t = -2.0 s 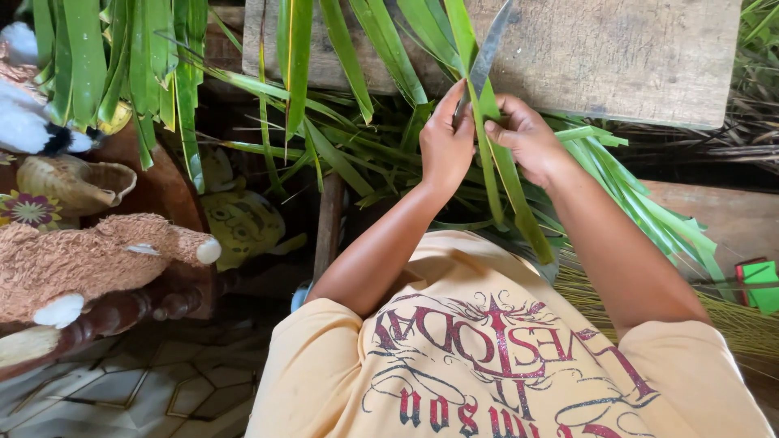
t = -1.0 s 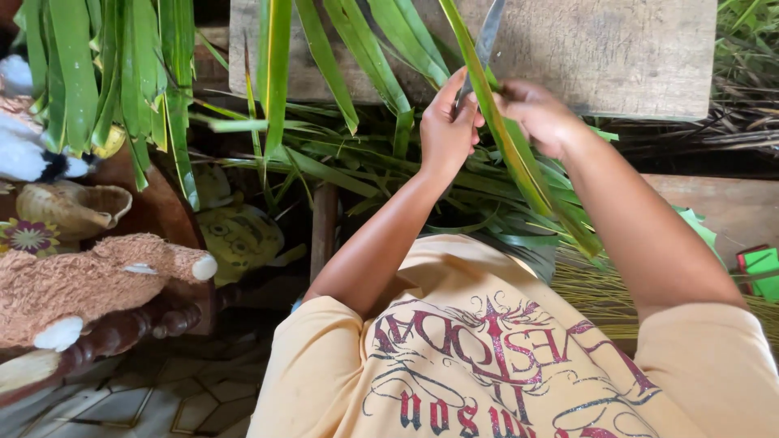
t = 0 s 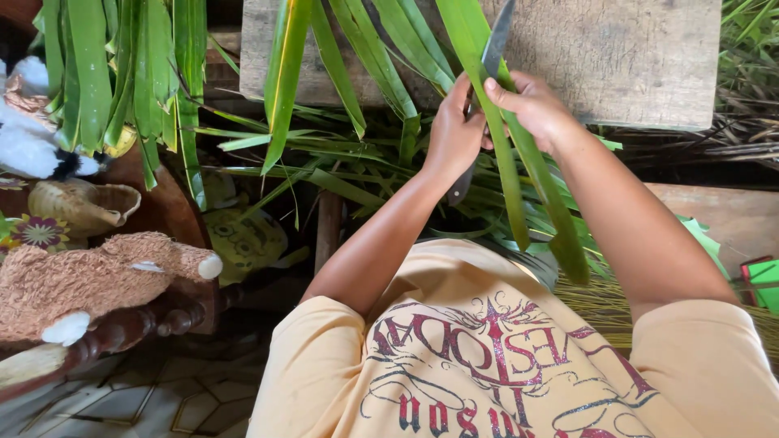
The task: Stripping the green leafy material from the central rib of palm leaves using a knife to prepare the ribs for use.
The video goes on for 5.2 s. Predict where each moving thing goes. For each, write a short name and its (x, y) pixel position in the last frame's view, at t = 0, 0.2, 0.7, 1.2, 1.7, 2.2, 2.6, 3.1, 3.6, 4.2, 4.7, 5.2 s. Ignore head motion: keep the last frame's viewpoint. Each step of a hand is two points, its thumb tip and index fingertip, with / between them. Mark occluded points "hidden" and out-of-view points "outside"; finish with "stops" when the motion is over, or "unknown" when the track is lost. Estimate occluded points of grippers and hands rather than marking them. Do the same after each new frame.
black-handled knife: (482, 88) (484, 92) (416, 89) (407, 90) (455, 74) (457, 76) (450, 86) (425, 97) (431, 105) (400, 100) (404, 100) (417, 107)
split palm leaf with yellow rib: (489, 83) (482, 85) (413, 86) (406, 88) (455, 74) (461, 76) (453, 81) (443, 84) (419, 92) (414, 101) (417, 101) (424, 106)
whole green palm leaf: (286, 67) (286, 67) (286, 67) (262, 67) (234, 62) (290, 48) (276, 69) stops
left hand: (485, 107)/(485, 64) (469, 116)/(461, 83) (324, 75)/(300, 41) (285, 89)/(243, 72) (258, 92)/(232, 78) (300, 59)/(258, 47) (428, 107)/(411, 72) (422, 121)/(416, 87) (425, 139)/(427, 105) (400, 131)/(388, 93) (403, 129)/(393, 95) (415, 135)/(406, 100)
right hand: (481, 85)/(496, 75) (472, 91)/(477, 90) (403, 79)/(442, 76) (395, 79)/(431, 78) (440, 60)/(443, 50) (446, 61)/(455, 65) (441, 69)/(443, 68) (456, 92)/(446, 97) (446, 112)/(456, 120) (450, 128)/(446, 129) (452, 127)/(451, 132) (460, 138)/(450, 143)

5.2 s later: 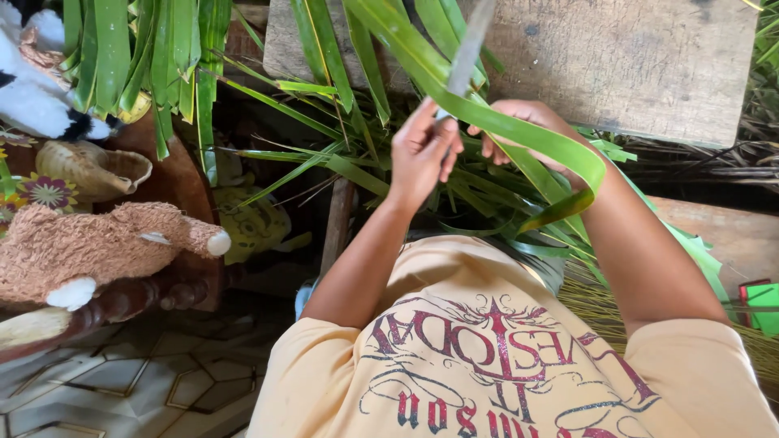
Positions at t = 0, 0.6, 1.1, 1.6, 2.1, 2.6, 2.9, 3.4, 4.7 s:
black-handled knife: (452, 97) (417, 84) (390, 81) (414, 90) (361, 77) (484, 146) (477, 133) (403, 80) (437, 111)
split palm leaf with yellow rib: (456, 97) (452, 96) (459, 108) (466, 110) (476, 112) (474, 107) (469, 111) (456, 124) (475, 108)
left hand: (446, 125)/(440, 89) (418, 105)/(403, 64) (392, 98)/(375, 56) (415, 110)/(401, 68) (361, 89)/(327, 47) (472, 170)/(474, 122) (467, 156)/(467, 117) (407, 107)/(386, 64) (441, 128)/(406, 74)
right hand: (489, 133)/(478, 137) (500, 151)/(482, 146) (485, 136)/(479, 148) (489, 137)/(485, 153) (498, 141)/(491, 151) (491, 137)/(485, 141) (485, 132)/(486, 148) (481, 146)/(477, 144) (495, 126)/(487, 118)

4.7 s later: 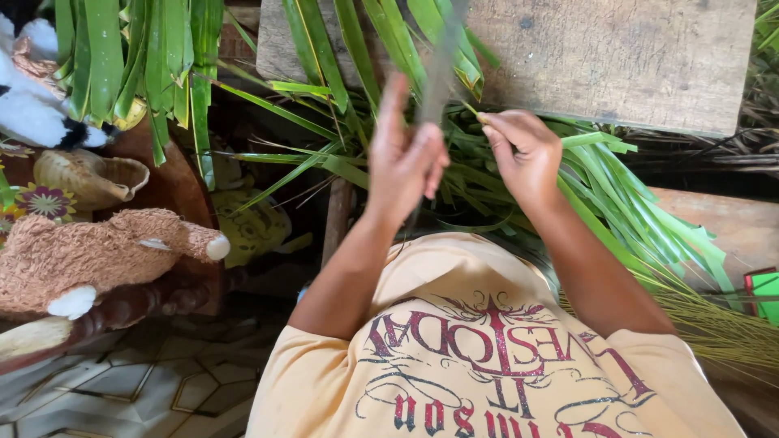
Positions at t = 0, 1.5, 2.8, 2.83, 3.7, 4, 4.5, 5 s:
black-handled knife: (430, 112) (471, 136) (415, 99) (414, 98) (418, 109) (371, 90) (473, 138) (484, 154)
split palm leaf with yellow rib: (469, 107) (466, 111) (422, 104) (421, 103) (443, 100) (423, 117) (468, 103) (481, 107)
left hand: (435, 129)/(398, 75) (467, 151)/(467, 117) (418, 129)/(401, 97) (415, 127)/(397, 96) (422, 132)/(393, 85) (375, 103)/(357, 71) (467, 155)/(465, 112) (481, 169)/(478, 123)
right hand: (489, 124)/(481, 117) (485, 134)/(485, 140) (461, 132)/(439, 112) (461, 132)/(439, 114) (487, 127)/(471, 115) (474, 187)/(462, 133) (485, 147)/(477, 147) (500, 140)/(490, 132)

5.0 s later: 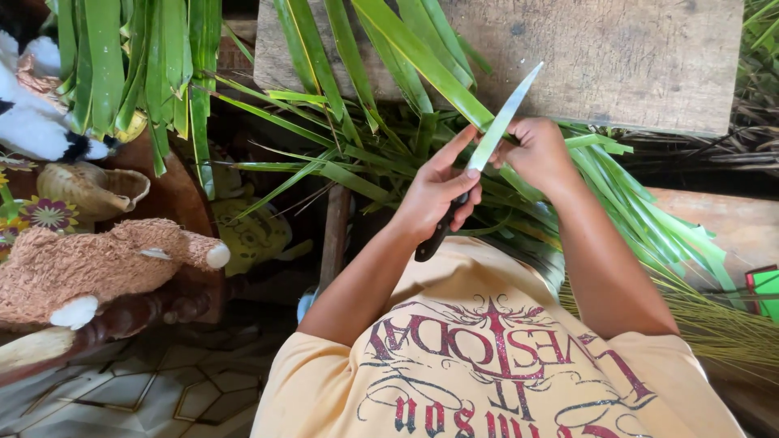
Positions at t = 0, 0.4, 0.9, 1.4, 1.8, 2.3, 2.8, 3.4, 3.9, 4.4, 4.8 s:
black-handled knife: (478, 158) (468, 146) (461, 131) (441, 116) (388, 90) (325, 86) (453, 137) (405, 101) (403, 104) (451, 132) (422, 108)
split palm leaf with yellow rib: (475, 112) (461, 115) (461, 114) (439, 109) (408, 110) (394, 110) (549, 107) (490, 78) (478, 116) (470, 122) (472, 129)
left hand: (475, 173)/(471, 128) (465, 154)/(464, 125) (458, 151)/(450, 120) (442, 140)/(430, 110) (391, 112)/(379, 89) (337, 100)/(307, 74) (445, 165)/(450, 124) (409, 120)/(421, 106) (400, 115)/(417, 97) (448, 151)/(449, 112) (420, 126)/(411, 93)
right hand: (494, 144)/(484, 136) (476, 143)/(494, 156) (474, 140)/(482, 154) (472, 146)/(463, 133) (488, 157)/(471, 151) (496, 158)/(486, 159) (559, 85)/(558, 92) (454, 172)/(458, 156) (467, 126)/(466, 100) (467, 122)/(466, 140) (479, 136)/(473, 139)

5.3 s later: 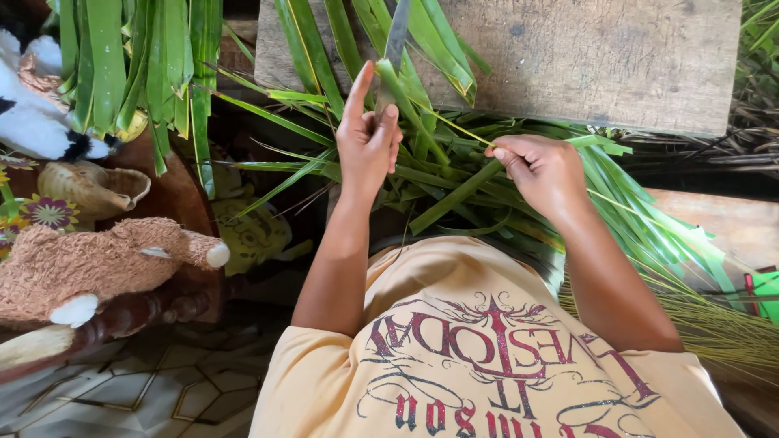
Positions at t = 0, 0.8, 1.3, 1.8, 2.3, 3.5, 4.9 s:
black-handled knife: (388, 85) (446, 131) (431, 119) (413, 100) (385, 87) (467, 132) (432, 114)
split palm leaf with yellow rib: (487, 144) (484, 125) (484, 134) (489, 143) (500, 143) (492, 140) (497, 154)
left hand: (392, 111)/(365, 67) (445, 145)/(412, 94) (438, 128)/(388, 79) (421, 114)/(375, 73) (394, 113)/(366, 81) (467, 148)/(464, 113) (434, 129)/(427, 91)
right hand: (500, 151)/(491, 152) (492, 130)/(485, 128) (490, 136)/(483, 137) (496, 143)/(490, 143) (509, 144)/(503, 145) (499, 143)/(492, 146) (502, 156)/(494, 161)

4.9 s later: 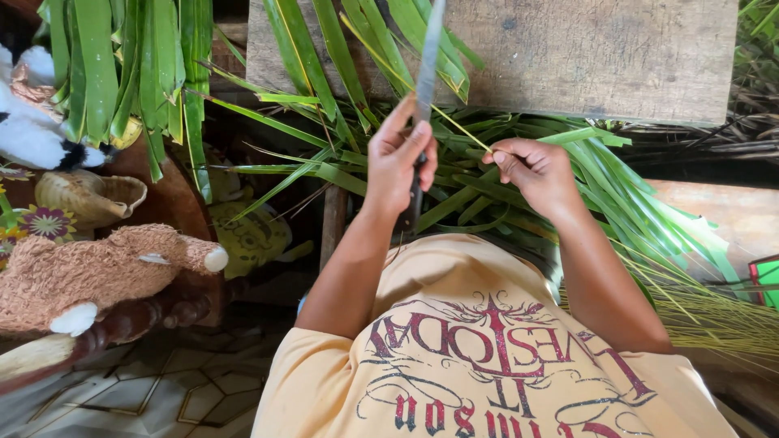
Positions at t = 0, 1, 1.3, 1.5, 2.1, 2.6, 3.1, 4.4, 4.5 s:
black-handled knife: (422, 112) (452, 129) (389, 103) (434, 116) (472, 152) (390, 106) (416, 108) (369, 97) (398, 106)
split palm leaf with yellow rib: (489, 151) (468, 137) (480, 148) (485, 139) (490, 135) (491, 151) (492, 145) (503, 148) (499, 144)
left hand: (424, 128)/(417, 89) (455, 144)/(454, 110) (394, 114)/(379, 83) (437, 137)/(419, 94) (474, 166)/(473, 122) (400, 117)/(374, 81) (419, 126)/(414, 98) (377, 108)/(360, 79) (406, 121)/(390, 82)
right hand: (495, 152)/(487, 158) (466, 142)/(460, 134) (484, 153)/(475, 149) (492, 141)/(482, 141) (491, 142)/(484, 139) (499, 157)/(490, 156) (497, 153)/(492, 145) (514, 153)/(504, 159) (510, 153)/(500, 161)

